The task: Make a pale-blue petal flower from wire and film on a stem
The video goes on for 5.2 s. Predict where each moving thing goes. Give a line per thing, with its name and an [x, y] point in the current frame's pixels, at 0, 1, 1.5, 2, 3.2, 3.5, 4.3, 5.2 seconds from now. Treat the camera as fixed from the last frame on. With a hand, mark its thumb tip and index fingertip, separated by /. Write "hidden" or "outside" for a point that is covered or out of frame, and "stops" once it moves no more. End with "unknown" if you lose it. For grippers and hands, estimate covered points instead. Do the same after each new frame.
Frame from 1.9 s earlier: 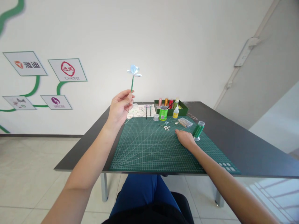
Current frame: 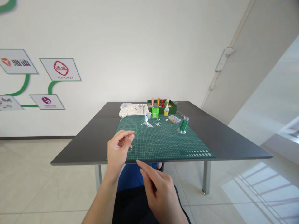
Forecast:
pale-blue flower on green stem: [143, 124] [163, 143] [166, 146] [161, 136] [172, 158] [173, 159] [165, 146] [161, 144]
left hand: [134, 136]/[135, 135] [147, 147]/[151, 149] [148, 148]/[152, 151] [146, 143]/[148, 145] [153, 152]/[157, 155] [154, 154]/[158, 157] [148, 146]/[151, 149] [145, 147]/[148, 148]
right hand: [143, 174]/[134, 161] [176, 183]/[166, 180] [187, 159]/[176, 160] [195, 184]/[189, 183] [168, 129]/[159, 122] [163, 133]/[155, 127] [160, 168]/[153, 165] [163, 196]/[156, 195]

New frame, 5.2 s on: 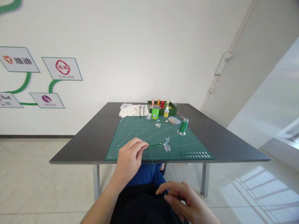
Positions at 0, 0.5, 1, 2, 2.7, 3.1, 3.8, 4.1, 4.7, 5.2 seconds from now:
pale-blue flower on green stem: [162, 144] [163, 150] [167, 171] [176, 162] [167, 144] [163, 140] [165, 141] [166, 147] [169, 152] [171, 152]
left hand: [145, 146]/[149, 147] [148, 149]/[151, 150] [153, 160]/[155, 165] [156, 156]/[161, 159] [149, 148]/[155, 146] [146, 146]/[153, 143] [145, 146]/[154, 143] [147, 148]/[156, 147] [152, 151]/[158, 151] [152, 151]/[158, 151]
right hand: [163, 195]/[155, 194] [172, 200]/[164, 198] unknown

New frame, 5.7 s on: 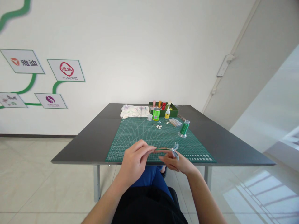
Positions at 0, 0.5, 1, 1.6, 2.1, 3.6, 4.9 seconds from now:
pale-blue flower on green stem: [169, 148] [168, 146] [168, 145] [166, 143] [165, 143] [164, 139] [168, 155]
left hand: [151, 151]/[157, 149] [150, 149]/[158, 147] [151, 147]/[158, 148] [150, 145]/[155, 146] [150, 145]/[156, 146] [148, 144]/[154, 143] [151, 152]/[157, 154]
right hand: [158, 158]/[151, 153] [160, 164]/[151, 159] [163, 166]/[155, 158] [176, 156]/[169, 150] [177, 152]/[176, 145] [159, 157]/[150, 152] [168, 135]/[158, 130]

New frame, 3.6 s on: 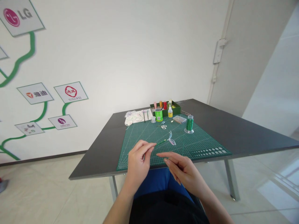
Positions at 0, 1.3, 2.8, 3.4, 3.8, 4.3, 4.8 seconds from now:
pale-blue flower on green stem: [166, 140] [174, 155] [159, 139] [146, 134] [146, 130] stops
left hand: [152, 147]/[157, 145] [156, 154]/[163, 156] [150, 146]/[153, 146] [144, 144]/[144, 140] [143, 140]/[142, 137] stops
right hand: [164, 159]/[156, 155] [169, 135]/[159, 131] [164, 158]/[156, 155] [170, 134]/[168, 133] [167, 127]/[166, 126] [167, 127]/[167, 127] [165, 130]/[166, 126]

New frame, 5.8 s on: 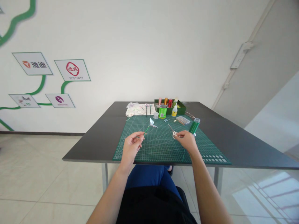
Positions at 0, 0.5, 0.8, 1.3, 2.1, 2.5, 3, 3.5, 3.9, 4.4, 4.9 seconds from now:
pale-blue flower on green stem: [150, 125] [149, 121] [148, 120] [147, 119] [128, 119] [125, 118] [133, 118] [154, 120] [167, 126] [168, 131] [169, 134]
small white-handled scissors: [173, 132] [161, 165] [151, 162] [152, 158] [178, 141] [183, 138] [178, 137] [179, 138] [184, 141] stops
left hand: [146, 137]/[145, 134] [145, 133]/[144, 129] [144, 133]/[143, 130] [142, 134]/[142, 130] [128, 135]/[126, 130] [125, 135]/[123, 129] [131, 132]/[130, 127] [143, 130]/[146, 127] [152, 132]/[157, 132] [154, 135]/[159, 136] [154, 136]/[158, 138]
right hand: [175, 136]/[175, 138] [167, 169]/[153, 185] [160, 157]/[138, 177] [160, 151]/[141, 168] [183, 138]/[167, 144] [184, 137]/[177, 144] [175, 139]/[177, 145] [182, 140]/[183, 142] [158, 144]/[157, 131] [162, 148]/[155, 142] [161, 154]/[153, 147]

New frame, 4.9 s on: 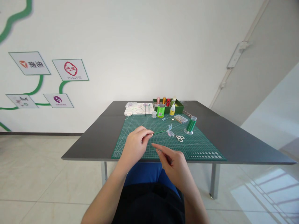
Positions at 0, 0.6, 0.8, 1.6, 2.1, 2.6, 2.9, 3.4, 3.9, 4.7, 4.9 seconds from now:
pale-blue flower on green stem: [165, 131] [165, 133] [166, 135] [174, 144] [172, 139] [164, 131] [166, 133] [169, 137] [169, 139] [168, 138] [168, 136]
left hand: [151, 134]/[155, 135] [151, 135]/[154, 137] [152, 135]/[155, 138] [158, 142]/[161, 146] [155, 139]/[158, 141] [150, 132]/[153, 135] [151, 134]/[154, 136] [153, 137]/[157, 139] [153, 138]/[157, 141] [153, 137]/[156, 140] [152, 137]/[155, 139]
right hand: [157, 151]/[150, 144] [165, 175]/[150, 170] [170, 179]/[152, 177] [161, 116]/[152, 116] [156, 131]/[151, 132] unknown

